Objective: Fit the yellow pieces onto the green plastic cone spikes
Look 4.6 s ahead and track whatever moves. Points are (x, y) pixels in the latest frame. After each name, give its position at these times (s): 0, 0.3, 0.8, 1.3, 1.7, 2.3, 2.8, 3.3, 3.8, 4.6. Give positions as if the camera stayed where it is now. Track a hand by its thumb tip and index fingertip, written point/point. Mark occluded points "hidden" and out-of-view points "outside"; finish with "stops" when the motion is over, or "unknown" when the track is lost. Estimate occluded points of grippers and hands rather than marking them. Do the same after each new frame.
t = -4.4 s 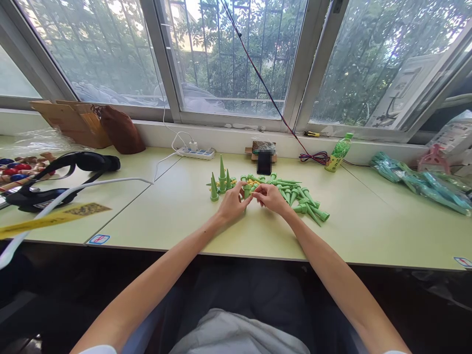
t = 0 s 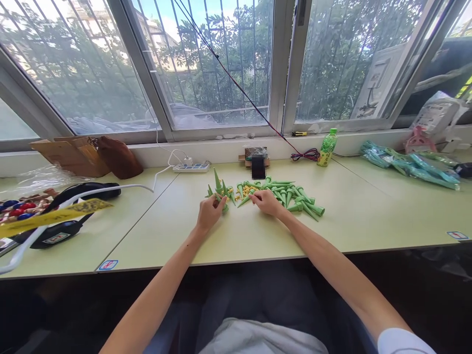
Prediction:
left hand: (225, 198)/(222, 205) (225, 197)/(221, 203) (223, 196)/(220, 200) (224, 198)/(221, 196) (242, 198)/(243, 195) (244, 203)/(246, 198) (244, 203)/(246, 197) (245, 203)/(247, 197) (250, 202)/(250, 195) (248, 200)/(248, 192)
right hand: (249, 195)/(256, 205) (249, 196)/(256, 205) (248, 196)/(255, 205) (248, 196)/(255, 206) (248, 195)/(255, 205) (248, 196)/(255, 206) (249, 196)/(256, 204) (251, 196)/(248, 194) (254, 197)/(245, 190) (252, 201)/(242, 190)

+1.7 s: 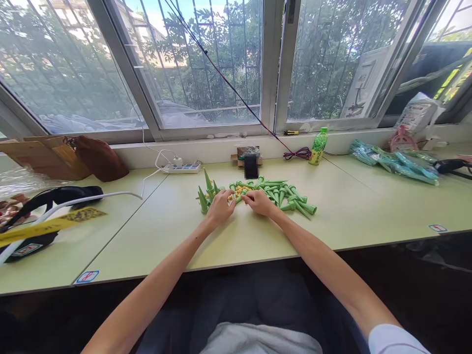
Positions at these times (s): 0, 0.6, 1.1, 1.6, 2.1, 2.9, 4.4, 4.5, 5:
green plastic cone spike: (238, 201) (239, 200) (240, 200) (239, 198) (241, 197) (240, 196) (231, 193) (232, 194) (227, 191)
left hand: (235, 199)/(236, 196) (237, 204)/(239, 199) (237, 205)/(239, 198) (237, 204)/(239, 198) (243, 203)/(243, 196) (241, 201)/(241, 193) (237, 198)/(233, 185) (237, 199)/(233, 185) (232, 196)/(227, 183)
right hand: (241, 196)/(248, 206) (241, 197)/(248, 206) (241, 197)/(249, 204) (243, 197)/(241, 195) (247, 198)/(238, 191) (245, 202)/(234, 191) (247, 199)/(244, 200) (248, 200)/(245, 203) (244, 203)/(237, 198)

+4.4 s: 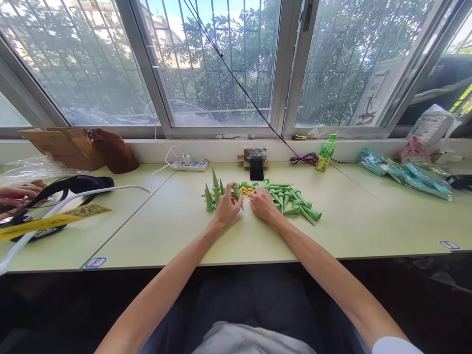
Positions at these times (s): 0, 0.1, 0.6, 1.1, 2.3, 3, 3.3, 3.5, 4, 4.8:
right hand: (252, 200)/(248, 200) (252, 200)/(249, 203) (248, 203)/(241, 198) (243, 204)/(239, 201) (241, 203)/(239, 201) (242, 203)/(242, 202) (243, 203)/(242, 203) (244, 202)/(242, 203) (247, 198)/(240, 198) (251, 189)/(245, 189)

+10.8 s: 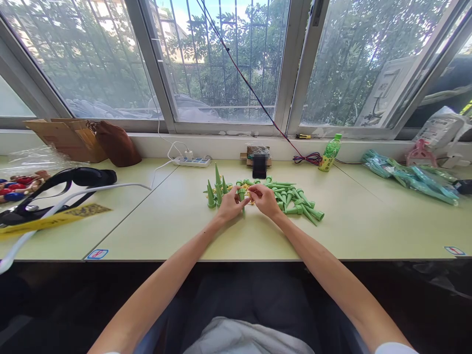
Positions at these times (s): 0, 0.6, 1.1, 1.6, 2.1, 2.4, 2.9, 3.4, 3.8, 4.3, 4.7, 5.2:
left hand: (252, 199)/(245, 191) (249, 194)/(244, 190) (249, 191)/(243, 190) (250, 193)/(245, 191) (250, 196)/(246, 192) (252, 200)/(247, 192) (251, 200)/(248, 191) (248, 193)/(243, 188) (246, 198)/(244, 189) (249, 199)/(246, 189) (249, 197)/(245, 189) (244, 188)/(244, 183)

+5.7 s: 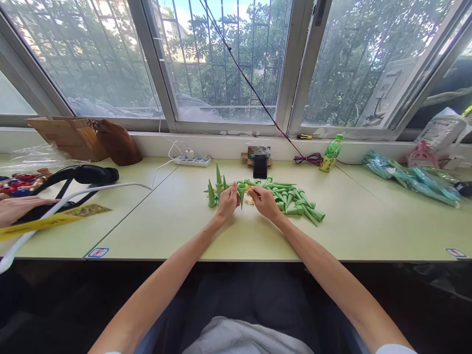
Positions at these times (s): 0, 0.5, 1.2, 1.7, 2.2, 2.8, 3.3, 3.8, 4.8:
green plastic cone spike: (241, 194) (244, 192) (246, 195) (246, 188) (247, 189) (249, 190) (249, 192) (250, 199) (250, 198)
left hand: (237, 182)/(237, 201) (242, 183)/(241, 198) (246, 187)/(251, 191) (248, 192)/(244, 179) (252, 196)/(250, 193) (249, 187)/(246, 191) (249, 189)/(244, 191) (253, 196)/(246, 191) (252, 200)/(249, 194)
right hand: (248, 189)/(250, 198) (251, 189)/(252, 197) (251, 187)/(254, 198) (252, 186)/(257, 198) (253, 187)/(258, 197) (254, 184)/(260, 196) (253, 186)/(257, 197) (254, 186)/(259, 197) (254, 184)/(262, 199)

